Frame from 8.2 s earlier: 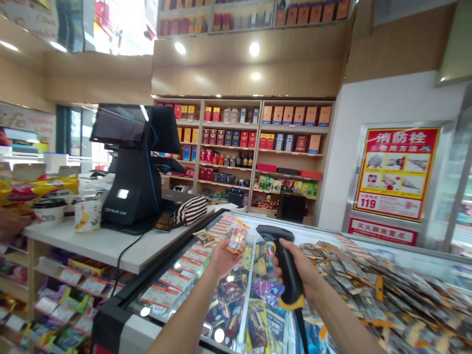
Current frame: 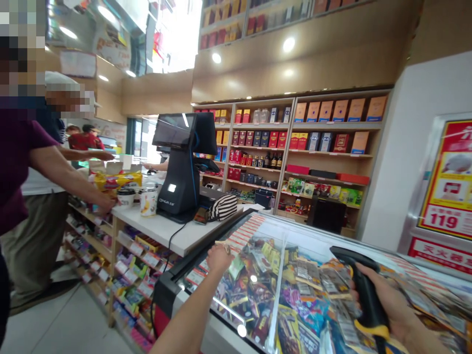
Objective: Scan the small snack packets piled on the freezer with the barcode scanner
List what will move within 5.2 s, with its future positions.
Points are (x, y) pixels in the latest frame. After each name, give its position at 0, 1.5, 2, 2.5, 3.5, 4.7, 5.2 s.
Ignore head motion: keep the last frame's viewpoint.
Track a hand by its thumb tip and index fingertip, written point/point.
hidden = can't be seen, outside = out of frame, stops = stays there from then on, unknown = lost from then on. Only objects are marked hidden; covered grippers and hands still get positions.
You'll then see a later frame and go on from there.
black and yellow barcode scanner: (365, 290) (304, 270) (380, 287) (448, 319) (337, 285) (199, 218) (223, 252)
small brown snack packet: (223, 247) (252, 248) hidden hidden hidden hidden hidden
small silver snack packet: hidden hidden hidden hidden hidden (357, 278) (318, 250)
left hand: (232, 254)/(226, 246) (251, 251)/(256, 242) unknown
right hand: (351, 267)/(351, 277) (298, 246)/(293, 259) (367, 264)/(367, 277) (429, 288)/(429, 308) (329, 262)/(327, 280) (349, 272)/(361, 273) (308, 258)/(311, 258)

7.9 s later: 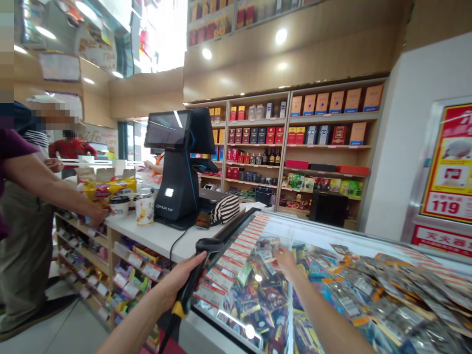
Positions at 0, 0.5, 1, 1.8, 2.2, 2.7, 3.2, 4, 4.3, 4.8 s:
black and yellow barcode scanner: (196, 271) (194, 277) (236, 282) (276, 282) (275, 277) (214, 274) (211, 268) (239, 273) (244, 276) (263, 290)
small orange-edged snack packet: hidden hidden (345, 290) (325, 263) (325, 260) (272, 251) hidden hidden hidden hidden
left hand: (207, 252)/(208, 266) (204, 260)/(205, 274) (245, 264)/(246, 278) (286, 263)/(287, 279) (286, 258)/(285, 273) (223, 256)/(225, 272) (221, 251)/(222, 266) (246, 253)/(248, 267) (252, 254)/(255, 270) (272, 267)/(276, 284)
right hand: (273, 248)/(270, 246) (278, 251)/(275, 245) (345, 291)/(350, 291) (326, 264)/(327, 258) (327, 261)/(327, 258) (276, 256)/(275, 249) (309, 259)/(309, 248) (318, 265)/(319, 261) (321, 265)/(320, 262) (325, 267)/(325, 266)

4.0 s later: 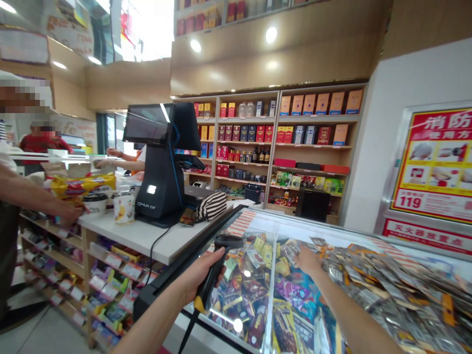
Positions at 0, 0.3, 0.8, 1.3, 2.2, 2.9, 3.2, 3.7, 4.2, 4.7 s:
black and yellow barcode scanner: (216, 267) (221, 270) (237, 281) (243, 281) (241, 265) (219, 252) (205, 252) (220, 263) (226, 268) (232, 268)
small clear snack packet: (293, 251) (294, 253) (298, 253) (302, 256) (307, 251) (284, 255) (252, 249) hidden hidden hidden
small orange-edged snack packet: hidden hidden hidden hidden hidden hidden hidden hidden (315, 268) (298, 252)
left hand: (224, 248)/(226, 262) (230, 248)/(232, 264) (246, 260)/(250, 276) (250, 258)/(255, 275) (250, 248)/(255, 262) (229, 236)/(229, 248) (213, 237)/(214, 249) (230, 246)/(231, 258) (238, 250)/(238, 261) (244, 250)/(246, 264)
right hand: (296, 257)/(297, 254) (298, 257)/(297, 254) (301, 258)/(302, 258) (304, 260)/(305, 258) (306, 257)/(308, 256) (289, 257)/(289, 251) (258, 252)/(258, 248) (299, 257)/(300, 249) (312, 274)/(311, 271) (301, 258)/(301, 252)

